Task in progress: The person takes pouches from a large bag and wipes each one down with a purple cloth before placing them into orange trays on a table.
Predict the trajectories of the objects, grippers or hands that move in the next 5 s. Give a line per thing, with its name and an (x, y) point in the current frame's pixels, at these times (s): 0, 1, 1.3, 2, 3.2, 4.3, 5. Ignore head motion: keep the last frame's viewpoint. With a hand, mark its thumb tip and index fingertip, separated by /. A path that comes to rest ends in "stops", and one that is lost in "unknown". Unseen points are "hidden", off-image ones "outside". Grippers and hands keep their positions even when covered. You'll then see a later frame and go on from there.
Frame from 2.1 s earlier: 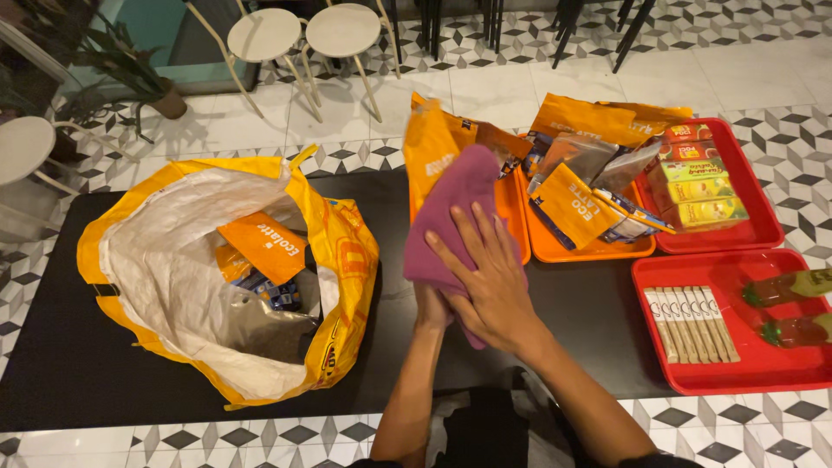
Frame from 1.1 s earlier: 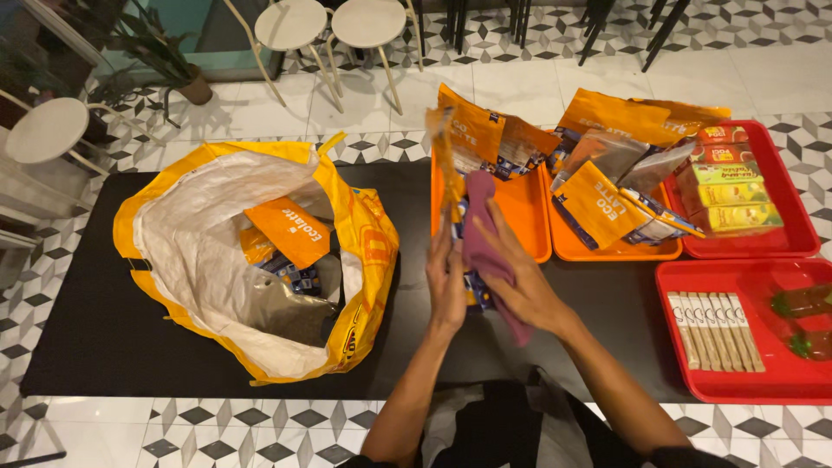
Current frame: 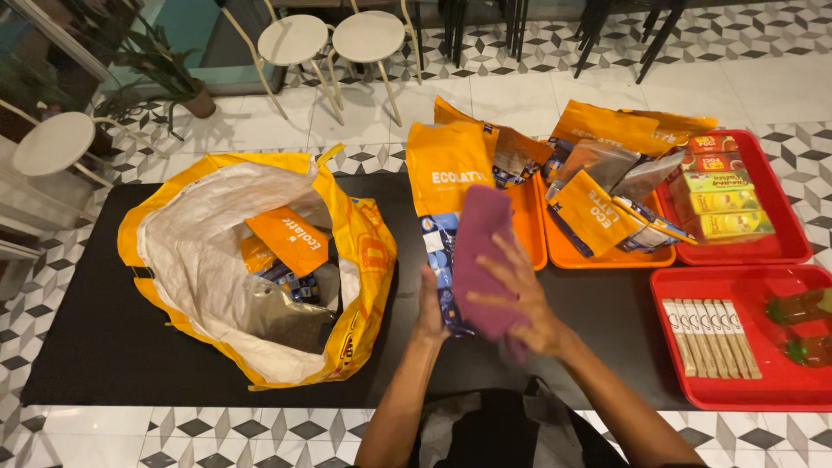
orange and blue Ecolatte pouch: (449, 227) (482, 242) (499, 261) (489, 262) (457, 236) (449, 223) (459, 221)
purple cloth: (486, 264) (537, 262) (558, 195) (556, 195) (504, 231) (492, 229) (487, 215)
left hand: (425, 265)/(462, 249) (484, 282)/(475, 254) (501, 322)/(498, 287) (480, 321)/(479, 277) (474, 287)/(468, 264) (467, 272)/(461, 257) (467, 282)/(464, 255)
right hand: (505, 323)/(470, 293) (537, 255)/(528, 230) (557, 190)/(547, 180) (550, 198)/(581, 151) (488, 248)/(492, 202) (475, 266)/(484, 210) (460, 250)/(450, 203)

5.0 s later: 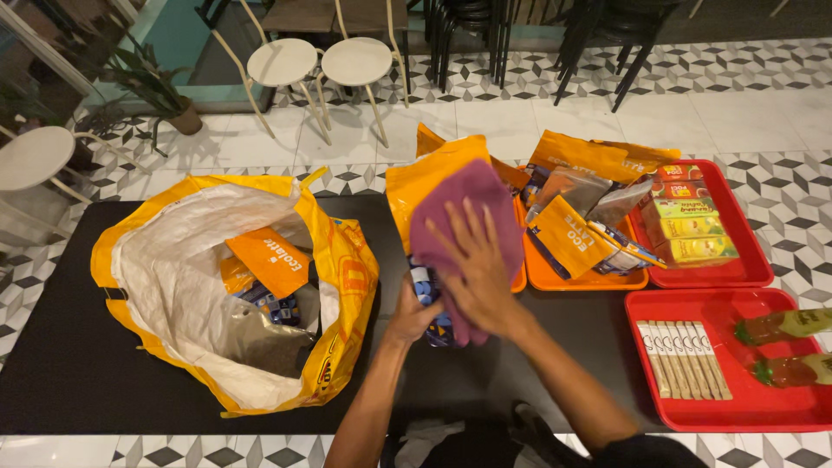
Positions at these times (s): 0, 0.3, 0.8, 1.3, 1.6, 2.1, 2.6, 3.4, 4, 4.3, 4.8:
orange and blue Ecolatte pouch: (439, 241) (451, 256) (450, 266) (448, 269) (451, 270) (448, 269) (450, 276) (418, 263) (427, 263) (433, 262) (445, 265)
purple cloth: (465, 237) (484, 200) (471, 208) (462, 208) (448, 236) (451, 233) (455, 240) (468, 258) (479, 260) (483, 262) (501, 259)
left hand: (447, 301)/(445, 275) (462, 304)/(456, 276) (452, 306)/(449, 272) (460, 313)/(457, 281) (452, 316)/(449, 278) (450, 319)/(451, 284) (455, 322)/(454, 290) (417, 303)/(407, 272) (423, 293)/(415, 274) (417, 282)/(417, 266) (448, 309)/(425, 271)
right hand: (439, 271)/(430, 224) (454, 225)/(442, 195) (444, 263)/(420, 219) (435, 257)/(414, 212) (435, 298)/(402, 259) (434, 291)/(411, 247) (440, 274)/(424, 237) (468, 271)/(469, 236) (460, 270)/(475, 219) (468, 269)/(484, 217) (487, 259)/(504, 210)

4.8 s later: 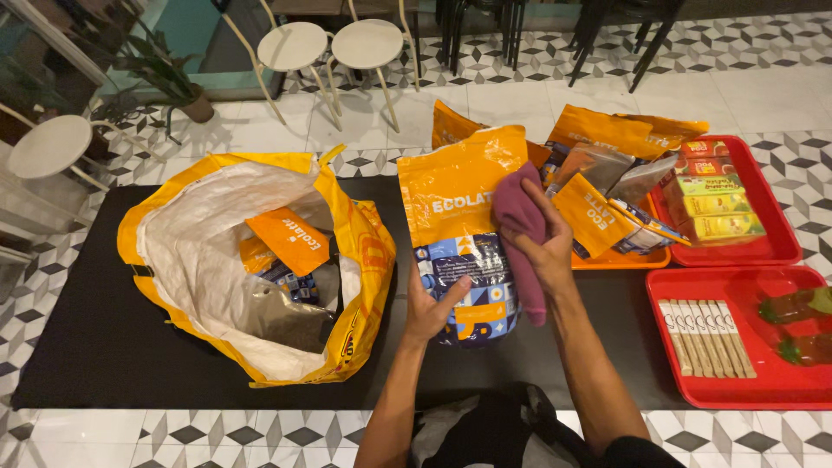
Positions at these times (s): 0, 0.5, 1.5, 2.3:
orange and blue Ecolatte pouch: (464, 238) (474, 248) (469, 247) (439, 206)
purple cloth: (521, 231) (543, 206) (479, 197) (510, 247)
left hand: (468, 281)/(445, 244) (469, 287)/(450, 244) (467, 288)/(447, 245) (451, 249)/(419, 214)
right hand: (506, 231)/(524, 182) (529, 206)/(543, 175) (434, 240)/(424, 189) (508, 245)/(490, 231)

